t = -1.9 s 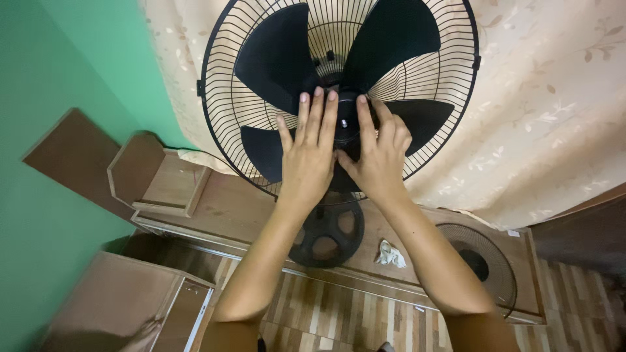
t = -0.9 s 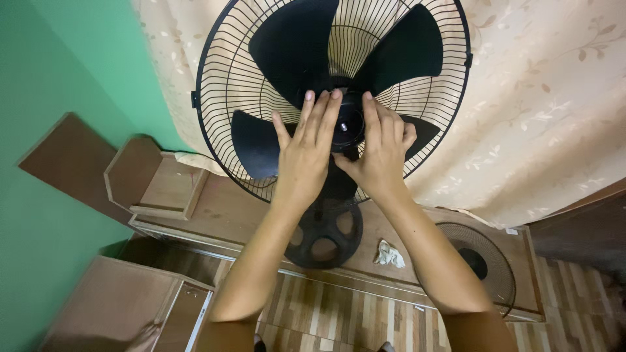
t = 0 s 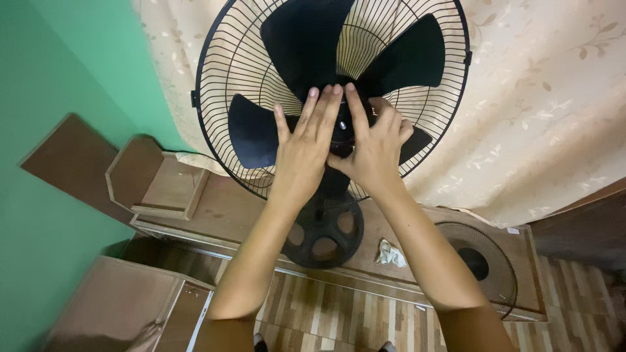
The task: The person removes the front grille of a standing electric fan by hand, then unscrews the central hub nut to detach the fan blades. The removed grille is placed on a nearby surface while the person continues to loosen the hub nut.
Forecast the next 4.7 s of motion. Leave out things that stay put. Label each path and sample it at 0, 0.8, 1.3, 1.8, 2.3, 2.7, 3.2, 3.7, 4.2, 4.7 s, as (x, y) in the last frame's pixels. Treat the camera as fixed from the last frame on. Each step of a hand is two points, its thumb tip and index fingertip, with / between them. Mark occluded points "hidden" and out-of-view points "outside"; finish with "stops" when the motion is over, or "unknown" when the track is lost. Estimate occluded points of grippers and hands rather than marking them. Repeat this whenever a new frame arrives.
left hand: (322, 140)/(335, 89) (317, 139)/(329, 91) (318, 141)/(334, 93) (317, 143)/(340, 98) (324, 142)/(337, 98) (330, 153)/(338, 97) (344, 142)/(351, 86) (341, 134)/(351, 87) (336, 138)/(354, 92) (337, 141)/(350, 93)
right hand: (326, 156)/(352, 90) (326, 155)/(357, 95) (327, 157)/(362, 97) (327, 161)/(357, 93) (327, 157)/(368, 104) (334, 155)/(370, 104) (361, 158)/(371, 111) (359, 158)/(371, 111) (356, 158)/(370, 113) (359, 155)/(368, 118)

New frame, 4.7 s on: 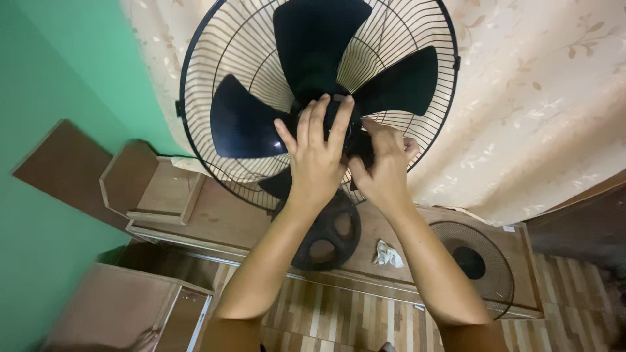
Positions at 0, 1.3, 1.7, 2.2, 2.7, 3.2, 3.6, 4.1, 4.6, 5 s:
round black hub nut: (330, 126) (335, 126) (336, 127) (339, 127) (342, 126) stops
left hand: (334, 146)/(347, 99) (322, 149)/(337, 100) (319, 144)/(341, 100) (322, 146)/(337, 103) (316, 144)/(331, 103) (313, 142)/(324, 101) (313, 140)/(318, 101) (315, 142)/(319, 104) stops
right hand: (356, 160)/(365, 122) (361, 157)/(362, 143) (357, 161)/(364, 140) (333, 158)/(344, 100) (332, 160)/(345, 96) (328, 156)/(341, 97) (322, 153)/(335, 88) (321, 152)/(338, 93) (325, 154)/(336, 97) (327, 154)/(331, 99)

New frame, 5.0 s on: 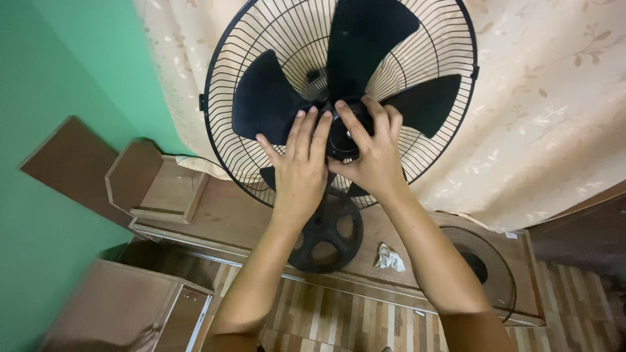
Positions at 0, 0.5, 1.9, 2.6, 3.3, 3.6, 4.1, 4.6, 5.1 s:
left hand: (318, 150)/(325, 115) (319, 151)/(324, 114) (317, 151)/(326, 116) (320, 156)/(323, 112) (320, 157)/(328, 112) (321, 164)/(331, 112) (322, 158)/(335, 115) stops
right hand: (330, 160)/(336, 107) (332, 161)/(335, 106) (327, 155)/(352, 95) (328, 154)/(342, 98) (331, 159)/(332, 100) (335, 167)/(336, 101) (331, 160)/(348, 98) (334, 160)/(355, 98) (340, 161)/(348, 100)

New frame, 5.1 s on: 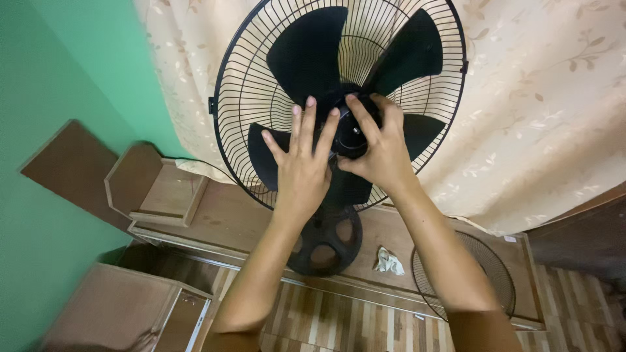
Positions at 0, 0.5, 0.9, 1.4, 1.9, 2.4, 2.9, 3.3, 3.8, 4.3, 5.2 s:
left hand: (319, 158)/(335, 112) (322, 162)/(335, 113) (323, 160)/(335, 112) (323, 152)/(341, 111) (325, 162)/(340, 112) (327, 161)/(337, 109) (332, 160)/(332, 104) (325, 156)/(334, 103) (327, 155)/(329, 106) (323, 157)/(327, 108) (322, 152)/(328, 107)
right hand: (341, 161)/(349, 99) (349, 156)/(348, 94) (344, 158)/(349, 96) (339, 162)/(362, 101) (330, 155)/(377, 102) (351, 156)/(378, 96) (364, 158)/(342, 109) (343, 163)/(364, 101) (352, 164)/(357, 101) (336, 154)/(355, 103) (339, 161)/(350, 102)

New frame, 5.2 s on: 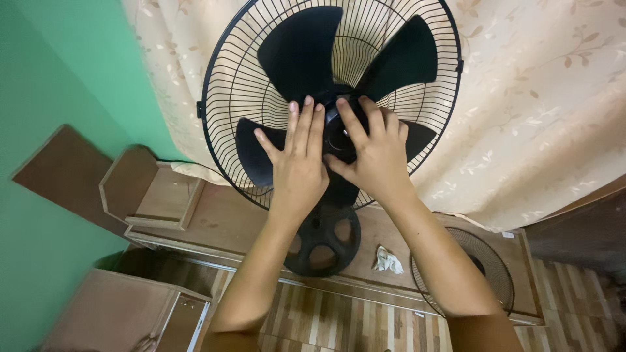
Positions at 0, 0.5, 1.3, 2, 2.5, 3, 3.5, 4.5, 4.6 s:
left hand: (314, 152)/(318, 107) (317, 155)/(319, 107) (316, 158)/(316, 108) (319, 161)/(318, 109) (346, 141)/(327, 111) (344, 142)/(328, 113) (347, 143)/(327, 115) (342, 136)/(337, 111) (342, 135)/(338, 110)
right hand: (331, 161)/(340, 102) (332, 156)/(369, 105) (343, 159)/(331, 101) (343, 168)/(337, 105) (343, 153)/(340, 104) (345, 152)/(341, 107) (343, 150)/(338, 110) (340, 147)/(345, 109) (340, 151)/(345, 110)

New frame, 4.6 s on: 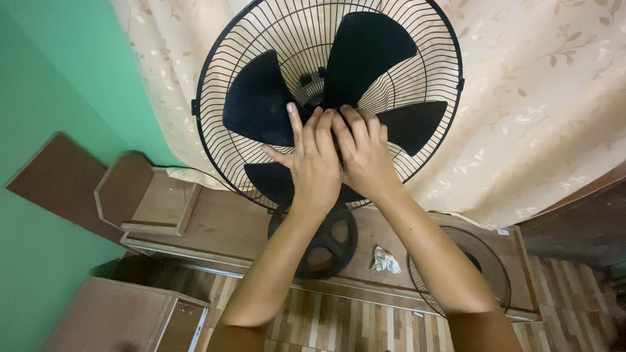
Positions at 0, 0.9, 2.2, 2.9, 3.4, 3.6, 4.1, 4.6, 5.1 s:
right hand: (330, 152)/(333, 112) (332, 146)/(339, 111) (335, 148)/(333, 112) (334, 151)/(335, 111) (336, 149)/(338, 111) (337, 146)/(341, 107) (335, 155)/(330, 113) (337, 146)/(337, 108) (339, 143)/(341, 107)

